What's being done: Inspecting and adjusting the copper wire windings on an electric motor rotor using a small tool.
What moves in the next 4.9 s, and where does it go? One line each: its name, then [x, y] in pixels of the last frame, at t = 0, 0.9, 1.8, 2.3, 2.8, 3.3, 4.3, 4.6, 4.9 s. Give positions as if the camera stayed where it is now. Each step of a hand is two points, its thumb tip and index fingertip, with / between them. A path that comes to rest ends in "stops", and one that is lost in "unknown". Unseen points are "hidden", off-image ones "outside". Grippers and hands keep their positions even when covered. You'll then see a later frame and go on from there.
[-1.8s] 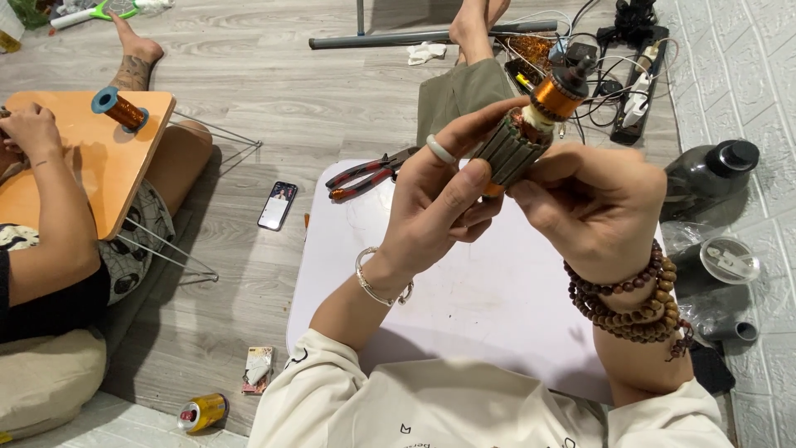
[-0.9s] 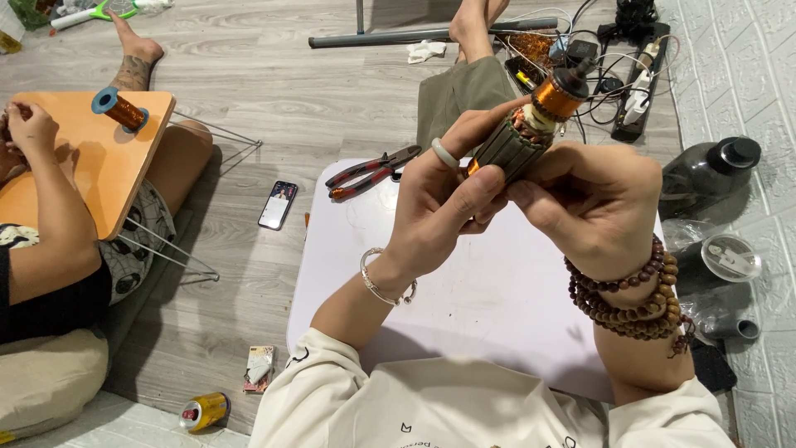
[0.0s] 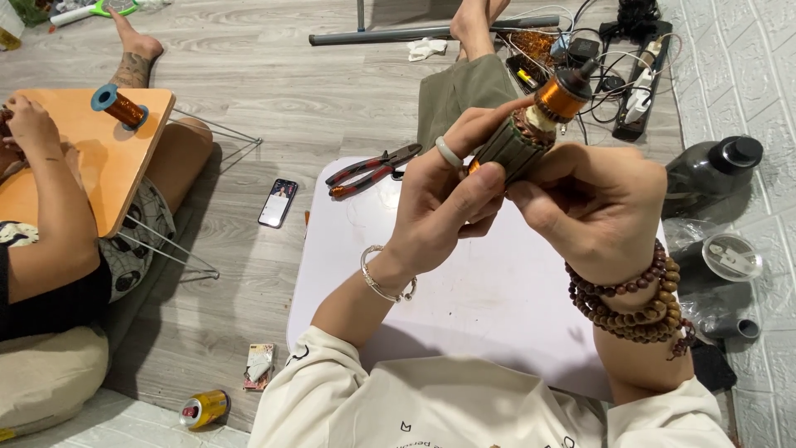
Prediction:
electric motor rotor with copper windings: [527, 133] [515, 153] [514, 154] [529, 140] [519, 149] [519, 154] [512, 160] [501, 159] [508, 151]
thin metal tool wrapped with copper wire: hidden hidden hidden [512, 214] [509, 225] [509, 226] [513, 235] [514, 237] [537, 256]
left hand: [496, 171]/[520, 104] [481, 210]/[511, 121] [492, 222]/[513, 131] [486, 166]/[522, 108] [479, 191]/[514, 117] [486, 210]/[516, 122] [486, 220]/[510, 132] [484, 217]/[501, 134] [478, 196]/[502, 126]
right hand: [521, 192]/[533, 195] [509, 211]/[515, 201] [512, 213]/[520, 203] [518, 197]/[528, 198] [509, 207]/[516, 192] [512, 214]/[519, 202] [504, 220]/[512, 200] [501, 216]/[509, 199] [507, 209]/[519, 198]

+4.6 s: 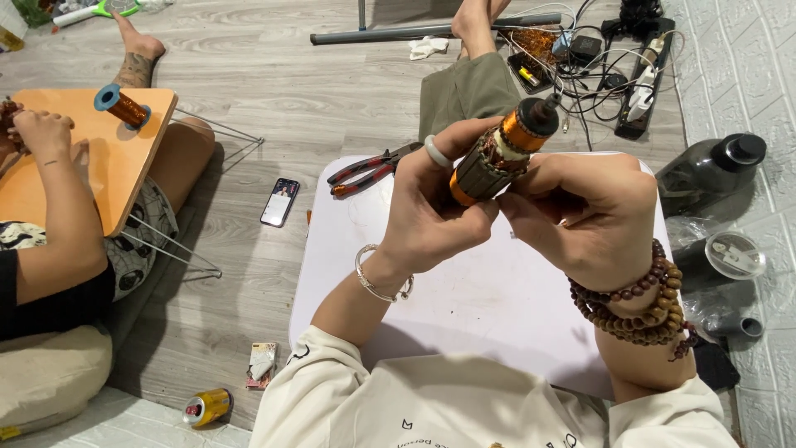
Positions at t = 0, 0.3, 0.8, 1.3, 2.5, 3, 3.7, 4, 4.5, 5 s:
electric motor rotor with copper windings: [502, 156] [510, 148] [533, 142] [534, 143] [530, 147] [528, 151] [525, 162] [522, 162] [525, 157] [540, 144]
thin metal tool wrapped with copper wire: [515, 235] [538, 253] [537, 245] [537, 243] [533, 245] [533, 246] [530, 249] [530, 249] [533, 248] [538, 245]
left hand: [485, 215]/[502, 130] [479, 193]/[504, 122] [490, 177]/[522, 112] [493, 181]/[523, 113] [493, 195]/[525, 121] [486, 205]/[521, 120] [495, 219]/[525, 140] [496, 223]/[522, 138] [482, 204]/[518, 139] [491, 173]/[533, 115]
right hand: [502, 213]/[510, 197] [509, 206]/[520, 195] [524, 199]/[535, 193] [528, 200]/[536, 188] [525, 202]/[526, 186] [526, 207]/[528, 190] [517, 223]/[520, 196] [517, 218]/[525, 206] [518, 214]/[520, 198] [527, 203]/[533, 191]

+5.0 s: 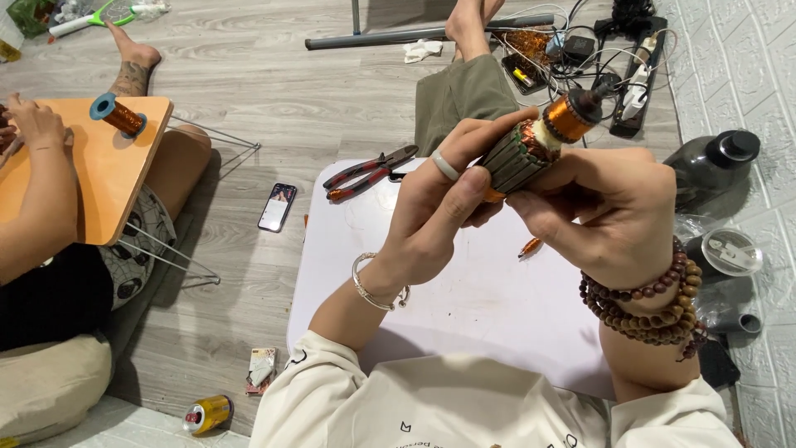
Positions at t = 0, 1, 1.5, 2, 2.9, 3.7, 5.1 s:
electric motor rotor with copper windings: [532, 146] [526, 142] [526, 141] [520, 138] [507, 158] [508, 161] [521, 138]
left hand: [485, 174]/[524, 117] [491, 189]/[524, 118] [496, 191]/[517, 114] [483, 189]/[510, 117] [483, 216]/[502, 130] [483, 220]/[508, 133] [473, 159]/[508, 111]
right hand: [521, 204]/[527, 192] [515, 207]/[529, 202] [511, 206]/[520, 193] [518, 214]/[515, 186] [505, 213]/[508, 200] [501, 217]/[510, 209] [510, 196]/[513, 187]

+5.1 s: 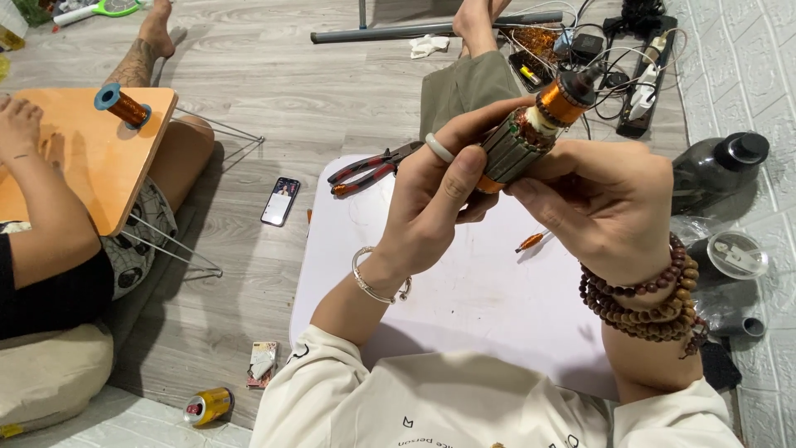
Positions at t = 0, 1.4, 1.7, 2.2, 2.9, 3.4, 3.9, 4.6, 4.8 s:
left hand: [479, 155]/[516, 106] [486, 193]/[513, 115] [496, 172]/[515, 103] [496, 166]/[512, 101] [481, 156]/[507, 95] [473, 171]/[509, 97] [488, 203]/[509, 101] [494, 204]/[508, 104] [487, 176]/[515, 104]
right hand: [516, 193]/[519, 184] [517, 196]/[524, 190] [519, 190]/[531, 192] [524, 188]/[530, 185] [517, 182]/[517, 163] [518, 182]/[524, 176] stops

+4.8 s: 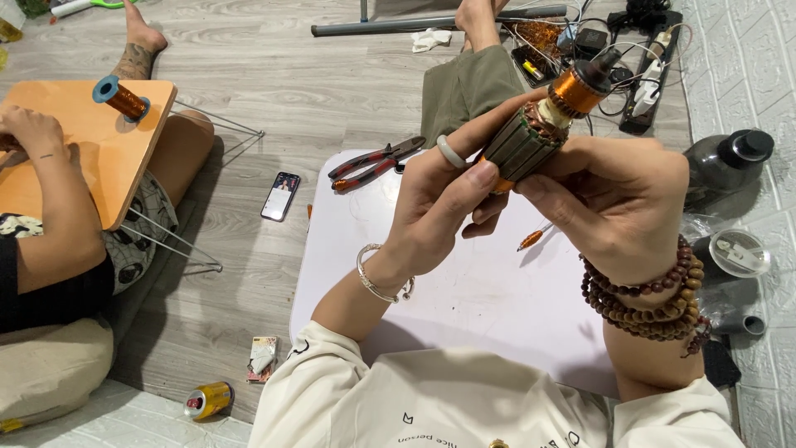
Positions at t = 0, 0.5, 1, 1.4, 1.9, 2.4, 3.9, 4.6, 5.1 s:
electric motor rotor with copper windings: [537, 128] [537, 124] [547, 125] [547, 125] [540, 133] [532, 151] [519, 154] stops
left hand: [495, 173]/[525, 99] [494, 168]/[521, 93] [501, 176]/[528, 96] [504, 173]/[525, 92] [493, 175]/[530, 96] [482, 191]/[524, 117] [471, 194]/[519, 130] [487, 212]/[526, 137] [488, 217]/[523, 137]
right hand: [527, 187]/[532, 174] [532, 197]/[530, 168] [527, 205]/[527, 165] [520, 201]/[520, 155] [530, 201]/[528, 163] [531, 195]/[537, 174] [510, 204]/[525, 184] stops

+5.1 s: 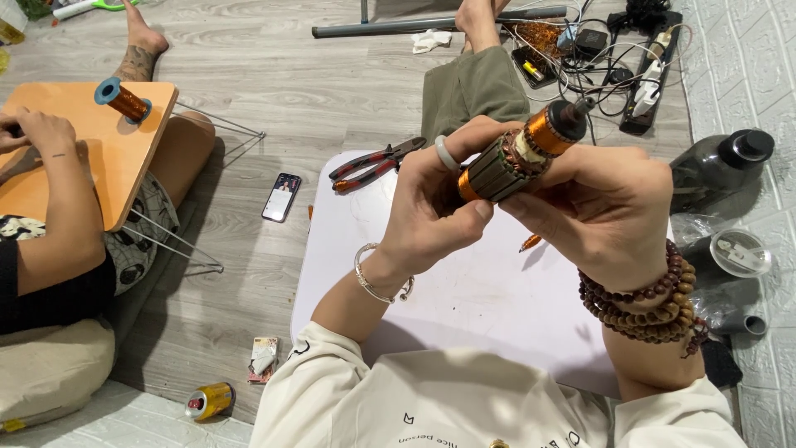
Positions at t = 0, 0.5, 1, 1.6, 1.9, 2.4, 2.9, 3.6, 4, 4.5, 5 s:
electric motor rotor with copper windings: [519, 156] [512, 151] [535, 142] [525, 138] [521, 145] [524, 142] [535, 126] [526, 138] stops
left hand: [487, 216]/[521, 136] [493, 217]/[516, 138] [494, 176]/[522, 101] [483, 190]/[516, 111] [487, 198]/[516, 120] [492, 188]/[523, 120] [492, 163]/[524, 95] [473, 148]/[510, 109] [474, 201]/[517, 103] [512, 203]/[517, 111] [472, 194]/[509, 110]
right hand: [508, 206]/[520, 188] [511, 203]/[516, 187] [518, 195]/[525, 180] [520, 195]/[513, 156] [513, 199]/[516, 178] [519, 196]/[517, 164] [526, 183]/[534, 188] [519, 194]/[519, 170] [532, 191]/[535, 182] [526, 192]/[533, 161] [524, 190]/[514, 157]

